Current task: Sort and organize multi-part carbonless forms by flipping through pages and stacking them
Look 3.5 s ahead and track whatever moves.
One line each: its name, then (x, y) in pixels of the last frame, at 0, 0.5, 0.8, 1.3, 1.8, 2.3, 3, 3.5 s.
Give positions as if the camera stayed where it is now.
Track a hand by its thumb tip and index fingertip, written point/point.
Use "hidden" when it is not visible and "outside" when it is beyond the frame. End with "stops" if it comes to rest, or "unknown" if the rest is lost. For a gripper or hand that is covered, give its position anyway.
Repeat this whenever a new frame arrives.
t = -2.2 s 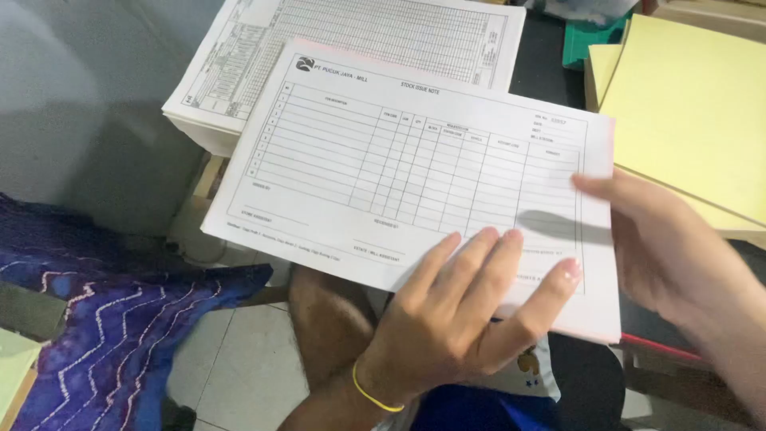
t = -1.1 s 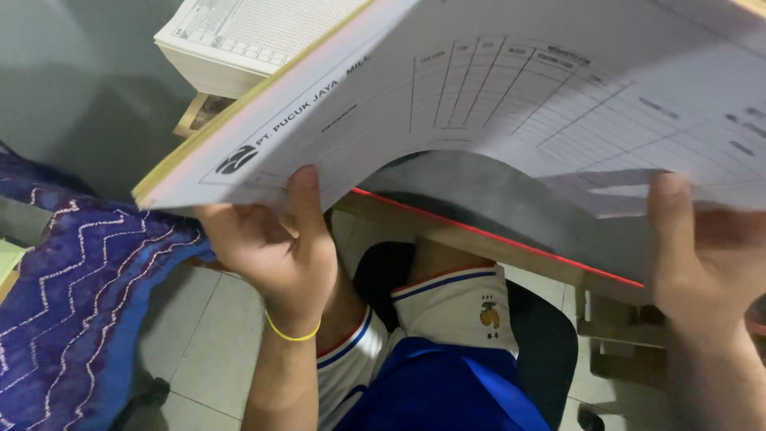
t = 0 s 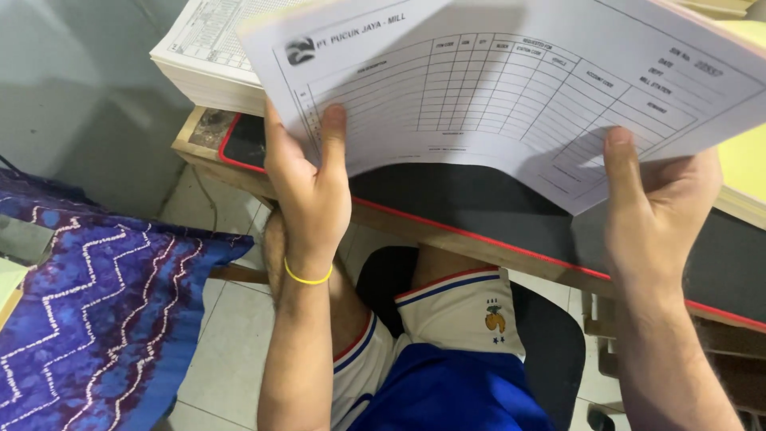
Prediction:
stock issue note form set with yellow back: (497, 90) (495, 94) (533, 97) (541, 203) (503, 280) (558, 278) (598, 162) (758, 68)
left hand: (333, 110)/(290, 73) (341, 106)/(197, 65) (472, 69)/outside (511, 173)/(493, 183) (505, 318)/(497, 320) (500, 317)/(464, 219) (471, 219)/(413, 167) outside/(520, 3)
right hand: (620, 128)/(639, 108) (629, 137)/(680, 98) (637, 137)/(667, 106) (660, 188)/(706, 145) (645, 369)/(653, 348) (578, 334)/(589, 303) (708, 254)/(659, 290) outside

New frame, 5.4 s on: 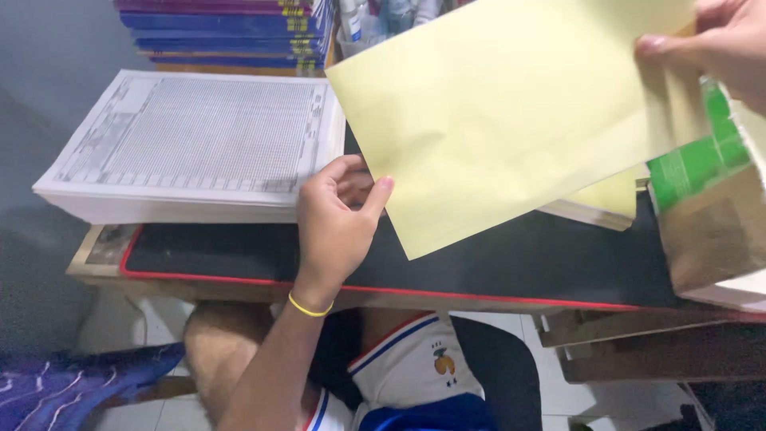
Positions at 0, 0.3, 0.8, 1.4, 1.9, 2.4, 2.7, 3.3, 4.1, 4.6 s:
stock issue note form set with yellow back: (509, 108) (534, 110) (525, 127) (521, 136) (521, 137) (518, 138) (517, 142) (521, 135) (517, 141) (515, 140)
left hand: (389, 180)/(383, 167) (429, 151)/(426, 139) (443, 140)/(440, 128) (436, 146)/(429, 134) (437, 147)/(429, 136) (432, 144)/(435, 142) (432, 146)/(421, 126) (428, 147)/(422, 115) (435, 160)/(426, 153) (420, 167)/(424, 140)
right hand: (633, 57)/(639, 47) (620, 71)/(636, 65) (594, 100)/(626, 104) (590, 113)/(632, 115) (607, 115)/(616, 104) (602, 121)/(613, 106) (603, 121)/(605, 98) (601, 123)/(605, 96) (564, 137)/(607, 122) (564, 140)/(609, 133)

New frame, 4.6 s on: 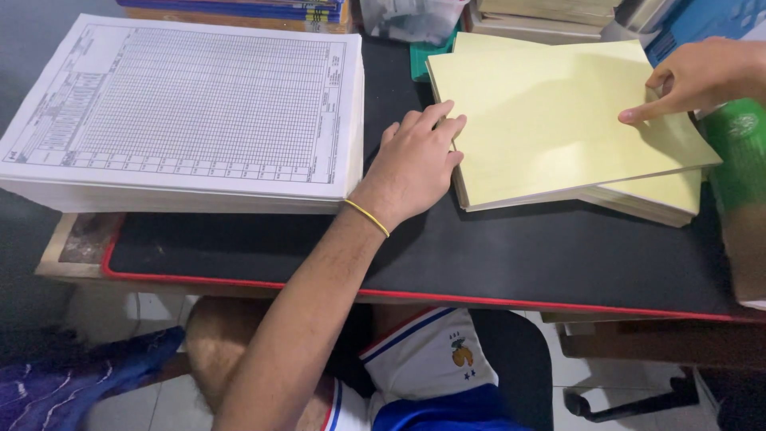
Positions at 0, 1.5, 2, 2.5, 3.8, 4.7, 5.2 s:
stock issue note form set with yellow back: (565, 122) (482, 138) stops
batch of white grid-printed carbonless forms: (191, 105) (215, 109) (202, 103) (208, 113) (214, 90) (211, 89) (205, 88)
left hand: (458, 155)/(463, 122) (307, 216)/(263, 185) (236, 161)/(233, 180) (251, 168)/(236, 194) (237, 152)/(245, 177) (222, 142)/(231, 155) (215, 149)/(208, 201)
right hand: (617, 122)/(669, 114) (529, 51)/(554, 56) (316, 136)/(312, 169) (318, 158)/(310, 157) (321, 149)/(318, 133) (324, 125)/(306, 115) (339, 90)/(343, 105)

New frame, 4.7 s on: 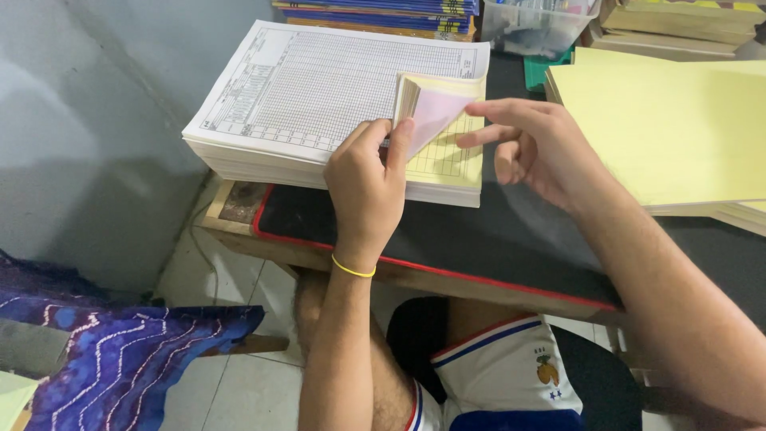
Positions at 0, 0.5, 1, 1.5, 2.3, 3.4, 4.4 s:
left hand: (407, 122)/(400, 137) (406, 126)/(385, 173) (405, 127)/(392, 169) (405, 128)/(395, 167) (453, 149)/(434, 149) (468, 163)/(447, 111) (396, 110)/(378, 34)
right hand: (493, 115)/(467, 107) (510, 84)/(508, 99) (490, 105)/(475, 106) (434, 119)/(481, 93) (477, 120)/(475, 99) (474, 147)/(457, 121) (471, 155)/(451, 116)

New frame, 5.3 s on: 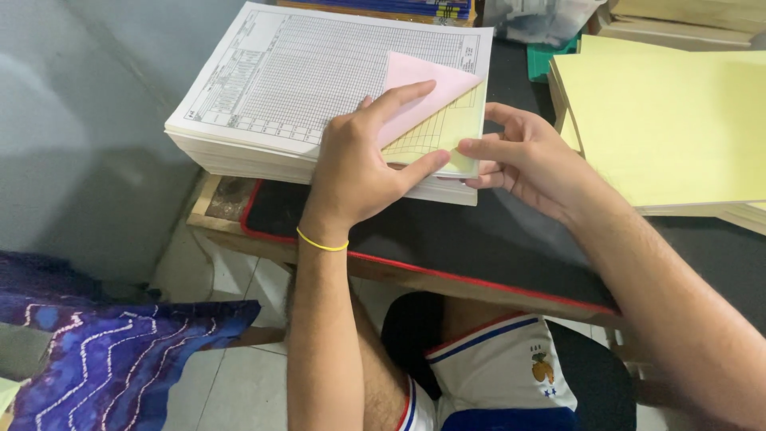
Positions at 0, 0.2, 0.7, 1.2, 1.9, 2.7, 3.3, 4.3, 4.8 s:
left hand: (447, 156)/(431, 89) (412, 139)/(428, 80) (387, 114)/(432, 63) (446, 154)/(432, 78) (439, 147)/(442, 103) (381, 112)/(401, 38) (385, 146)/(412, 65) (382, 112)/(378, 33) (386, 116)/(419, 80)

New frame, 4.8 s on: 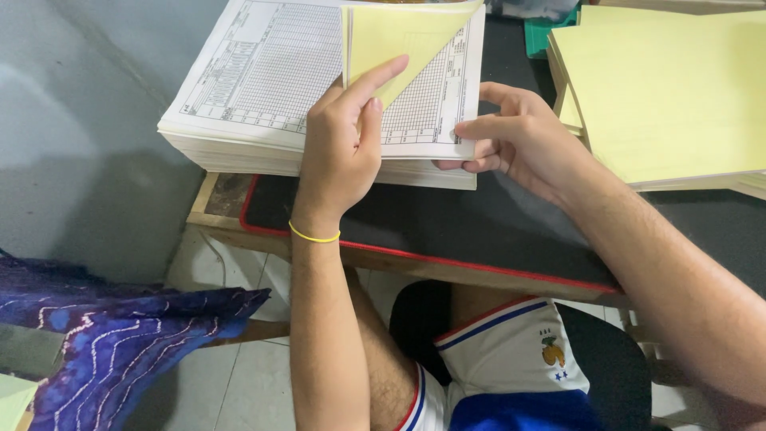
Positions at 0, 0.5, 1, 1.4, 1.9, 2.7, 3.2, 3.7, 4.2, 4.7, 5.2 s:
left hand: (373, 101)/(405, 60) (407, 115)/(407, 64) (420, 125)/(408, 66) (452, 139)/(381, 21) (462, 150)/(427, 81) (369, 95)/(402, 51) (414, 114)/(409, 125) (417, 111)/(393, 120) (412, 106)/(408, 107) (400, 118)/(428, 105) (412, 115)/(402, 128)
right hand: (459, 132)/(446, 99) (456, 133)/(447, 101) (452, 133)/(444, 101) (465, 132)/(446, 96) (476, 120)/(449, 102) (469, 125)/(449, 102) (460, 121)/(445, 96) stops

